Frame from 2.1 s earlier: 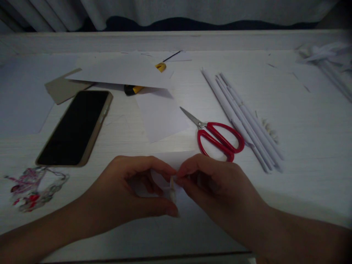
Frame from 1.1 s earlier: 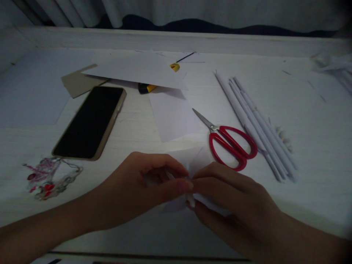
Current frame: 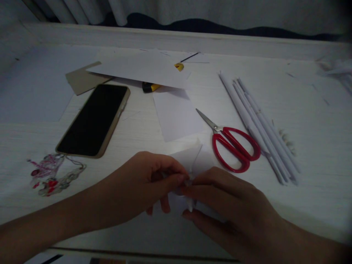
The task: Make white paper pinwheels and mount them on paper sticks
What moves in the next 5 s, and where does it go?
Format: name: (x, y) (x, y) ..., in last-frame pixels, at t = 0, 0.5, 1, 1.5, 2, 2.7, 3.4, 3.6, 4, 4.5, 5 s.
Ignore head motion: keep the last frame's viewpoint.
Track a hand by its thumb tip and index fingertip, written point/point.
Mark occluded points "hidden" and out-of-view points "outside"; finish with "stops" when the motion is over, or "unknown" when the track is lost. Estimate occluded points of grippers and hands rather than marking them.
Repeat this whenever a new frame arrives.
white paper pinwheel: (189, 185) (189, 186) (188, 185) (188, 186) (189, 188) (193, 187) (195, 189) (196, 189) (197, 186) (194, 183) (194, 187)
left hand: (189, 181)/(191, 190) (188, 184)/(193, 186) (183, 182)/(193, 188) (183, 182)/(192, 187) (184, 184)/(193, 188) (189, 184)/(195, 186) (201, 211)/(197, 195) (200, 210)/(197, 197) (193, 208)/(188, 186) (190, 195)/(188, 183) (188, 206)/(188, 186)
right hand: (193, 212)/(181, 198) (193, 208)/(182, 199) (190, 206)/(180, 198) (188, 206)/(182, 196) (189, 209)/(186, 192) (191, 205)/(192, 177) (193, 203)/(196, 186) (192, 204)/(197, 190) (197, 204)/(203, 174) (214, 165)/(215, 159) (210, 182)/(197, 182)

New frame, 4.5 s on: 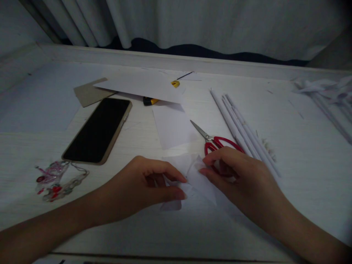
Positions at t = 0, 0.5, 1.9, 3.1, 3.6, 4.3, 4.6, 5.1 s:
white paper pinwheel: (188, 186) (188, 190) (185, 206) (184, 207) (184, 208) (183, 210) stops
left hand: (184, 197)/(183, 187) (182, 207)/(183, 190) (177, 230)/(181, 213) (183, 237)/(185, 201) (183, 240)/(187, 209) (185, 244)/(187, 214) (185, 247)/(184, 213) (182, 254)/(183, 216)
right hand: (206, 171)/(206, 165) (201, 186)/(191, 185) (194, 203)/(186, 202) (192, 206)/(189, 205) (194, 206)/(192, 202) (192, 205)/(192, 198) (191, 210)/(190, 199) (195, 213)/(189, 211)

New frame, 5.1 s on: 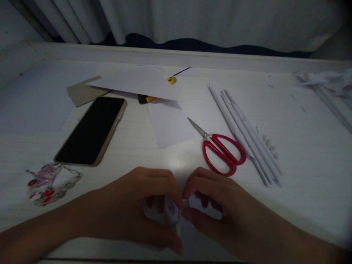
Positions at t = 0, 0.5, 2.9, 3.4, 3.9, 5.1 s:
left hand: (176, 260)/(178, 219) (178, 250)/(177, 217) (174, 247)/(179, 221) unknown
right hand: (192, 215)/(185, 213) (192, 211)/(183, 208) (185, 205)/(182, 214) (185, 206)/(182, 216) (184, 211)/(184, 222) (191, 205)/(184, 217)

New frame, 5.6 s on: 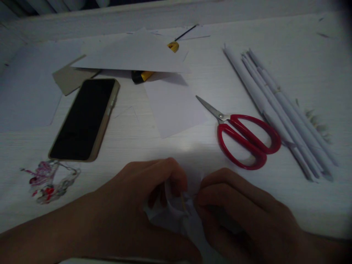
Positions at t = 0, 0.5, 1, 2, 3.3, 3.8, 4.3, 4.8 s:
white paper pinwheel: (186, 211) (194, 206) (194, 205) (193, 204) (195, 205) (192, 206) (195, 208) (196, 208)
left hand: (193, 254)/(182, 201) (190, 251)/(195, 216) (187, 241)/(199, 222) (183, 238)/(204, 223) (185, 235)/(200, 222) (183, 231)/(185, 200) (185, 226)/(198, 210) (186, 224)/(198, 206)
right hand: (205, 210)/(198, 215) (211, 196)/(202, 196) (207, 199)/(197, 201) (207, 201)/(197, 207) (206, 202)/(198, 210) (210, 201)/(191, 195) (209, 199)/(192, 193) (208, 201)/(194, 195)

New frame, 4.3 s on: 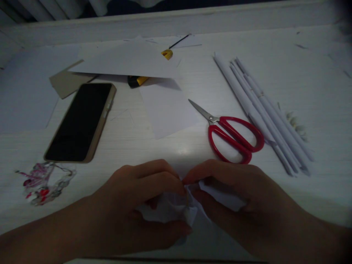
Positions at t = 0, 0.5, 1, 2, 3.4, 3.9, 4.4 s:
left hand: (176, 221)/(188, 203) (178, 218)/(188, 200) (181, 219)/(190, 202) (183, 211)/(189, 196) (202, 171)/(188, 200) (181, 191)/(189, 199) (177, 191)/(187, 198)
right hand: (199, 194)/(182, 188) (198, 196)/(184, 190) (200, 198)/(184, 191) (187, 226)/(184, 196) (200, 219)/(187, 219) (201, 232)/(187, 224) (195, 244)/(187, 233)

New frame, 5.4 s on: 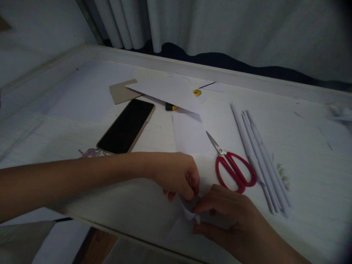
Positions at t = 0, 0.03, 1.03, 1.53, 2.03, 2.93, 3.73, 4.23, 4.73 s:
white paper pinwheel: (193, 211) (192, 211) (193, 210) (191, 210) (190, 211) (198, 195) (206, 200) (206, 201) (207, 195)
left hand: (191, 198)/(194, 206) (190, 197)/(194, 205) (190, 196)/(193, 205) (192, 198)/(194, 205) (193, 198)/(194, 206) (193, 190)/(197, 201) (210, 214)/(201, 205) (209, 213)/(202, 208) (213, 218)/(206, 187)
right hand: (196, 228)/(193, 219) (196, 228)/(193, 219) (196, 223)/(194, 214) (193, 219)/(192, 213) (192, 217)/(192, 214) (198, 210)/(204, 205) (194, 216)/(204, 192) (193, 216)/(204, 195) (198, 208)/(206, 186)

